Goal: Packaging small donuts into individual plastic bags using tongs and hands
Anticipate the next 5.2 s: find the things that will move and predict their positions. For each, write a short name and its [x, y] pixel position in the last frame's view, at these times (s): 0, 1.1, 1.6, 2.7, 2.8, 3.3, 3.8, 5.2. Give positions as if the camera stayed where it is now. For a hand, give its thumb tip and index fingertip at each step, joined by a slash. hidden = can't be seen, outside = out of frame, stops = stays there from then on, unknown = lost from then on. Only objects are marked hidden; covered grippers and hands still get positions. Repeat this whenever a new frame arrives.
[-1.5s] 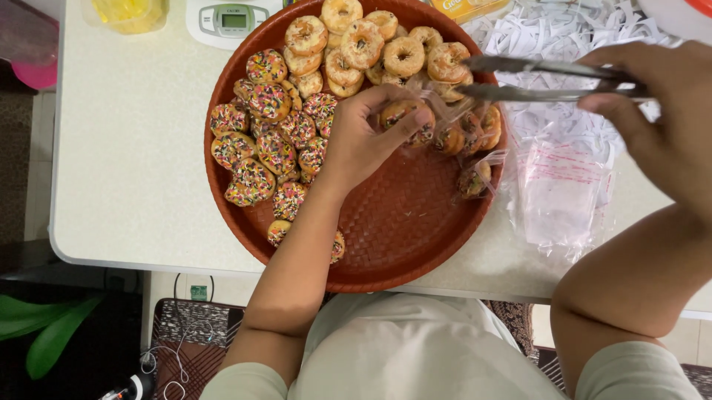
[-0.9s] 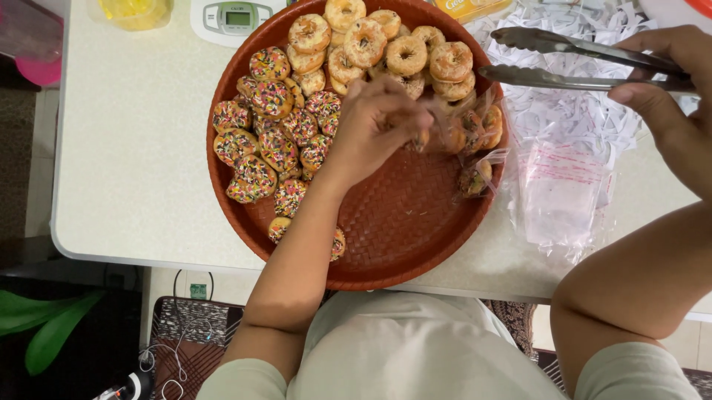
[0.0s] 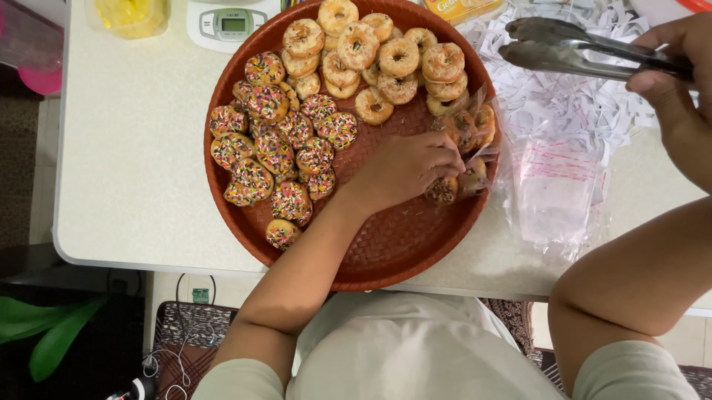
metal tongs: [601, 53] [524, 72] [587, 33] [511, 83] [503, 88] [485, 117] [528, 57] [472, 131]
small clear plastic bag: hidden hidden hidden [449, 157] [448, 157] [443, 165] [452, 135] [450, 145]
left hand: [458, 171]/[458, 171] [440, 187]/[443, 188] [459, 173]/[466, 161] [436, 169]/[440, 173] [426, 163]/[440, 179] [443, 155]/[465, 169] [441, 138]/[430, 154] [439, 154]/[448, 125]
right hand: [641, 68]/[644, 46] [531, 127]/[545, 115] [577, 86]/[588, 82] [513, 124]/[535, 126] [516, 128]/[533, 128] [515, 149]/[509, 132] [575, 89]/[556, 100] [496, 130]/[482, 110]

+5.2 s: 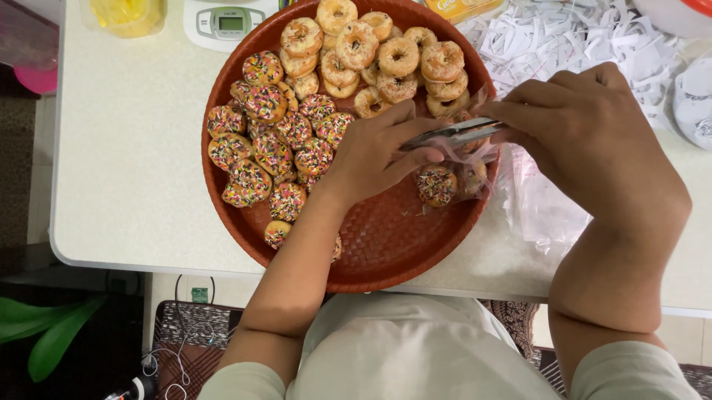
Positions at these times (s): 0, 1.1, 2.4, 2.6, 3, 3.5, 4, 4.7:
metal tongs: [473, 131] [466, 166] [475, 146] [480, 126] [490, 117] [492, 111] [510, 79] [349, 141]
small clear plastic bag: [451, 144] [442, 179] [433, 171] [444, 146] [435, 133] [437, 129] [377, 92] [282, 65]
left hand: [439, 154]/[448, 124] [441, 156]/[418, 153] [433, 142]/[421, 141] [437, 148]/[433, 121] [422, 123]/[424, 106] [418, 122]/[421, 105] [368, 96]/[365, 86] [263, 77]/[258, 63]
right hand: [497, 129]/[483, 109] [485, 164]/[468, 149] [491, 152]/[472, 133] [498, 132]/[486, 109] [495, 124]/[489, 101] [499, 114]/[490, 97] [522, 92]/[533, 62] [365, 120]/[352, 116]

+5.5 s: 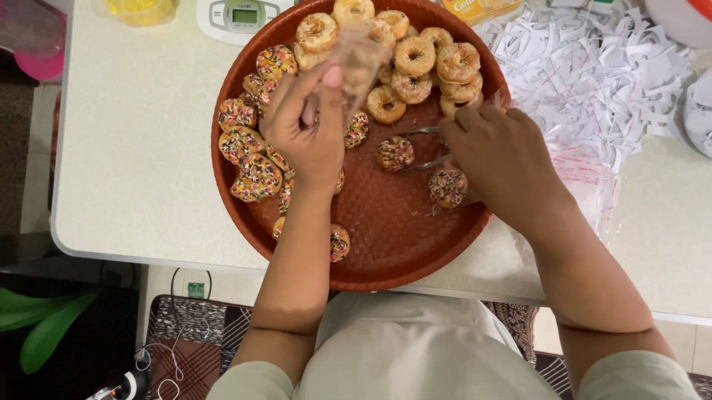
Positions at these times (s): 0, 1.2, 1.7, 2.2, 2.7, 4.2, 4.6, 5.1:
metal tongs: [432, 148] [579, 118] [566, 122] [554, 120] [547, 127] [563, 108] [550, 119] [620, 93]
small clear plastic bag: [354, 72] [432, 109] [445, 113] [449, 115] [451, 130] [451, 133] [450, 148] [430, 126]
sprinkle mini donut: [395, 153] [485, 104] [471, 116] [463, 119] [465, 130] [452, 134] [441, 156] [428, 129]
left hand: [335, 79]/[330, 67] [422, 109]/[428, 92] [436, 117]/[439, 93] [451, 131]/[450, 101] [449, 138]/[435, 80] [450, 134]/[441, 134] [453, 138]/[456, 134] [431, 110]/[437, 112]
right hand: [457, 154]/[452, 129] [600, 146]/[605, 84] [580, 147]/[582, 89] [560, 142]/[566, 87] [556, 149]/[557, 94] [580, 111]/[579, 81] [552, 126]/[554, 89] [628, 114]/[639, 63]

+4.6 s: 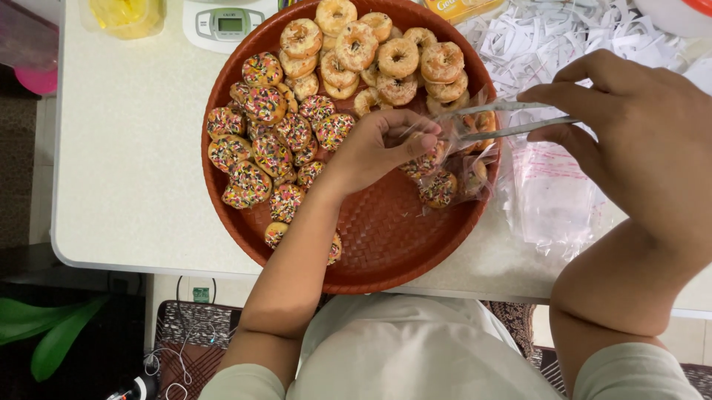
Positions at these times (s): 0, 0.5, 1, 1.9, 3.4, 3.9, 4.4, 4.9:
metal tongs: [528, 118] [598, 89] [593, 101] [526, 62] [446, 134] [437, 134] [426, 137] [427, 144]
bagged sprinkle donut: [437, 188] [437, 188] [437, 188] [437, 188] [437, 188] [438, 188] [445, 189] [453, 194]
small clear plastic bag: [432, 150] [412, 128] [416, 142] [412, 146] [411, 172] [412, 171] [416, 170] [429, 173]
sprinkle mini donut: [423, 158] [409, 131] [415, 144] [411, 150] [411, 176] [413, 176] [415, 173] [429, 176]
left hand: [434, 140]/[438, 135] [411, 113]/[419, 114] [419, 119]/[426, 133] [404, 126]/[413, 125] [399, 160]/[409, 158] [405, 172]/[412, 154] [403, 178]/[397, 164] [416, 194]/[411, 173]
right hand: [530, 125]/[531, 88] [606, 110]/[616, 58] [606, 118]/[613, 71] [519, 122]/[551, 115] [472, 177]/[479, 153] [473, 170]/[463, 155] [459, 173]/[453, 151] [460, 174]/[452, 151]

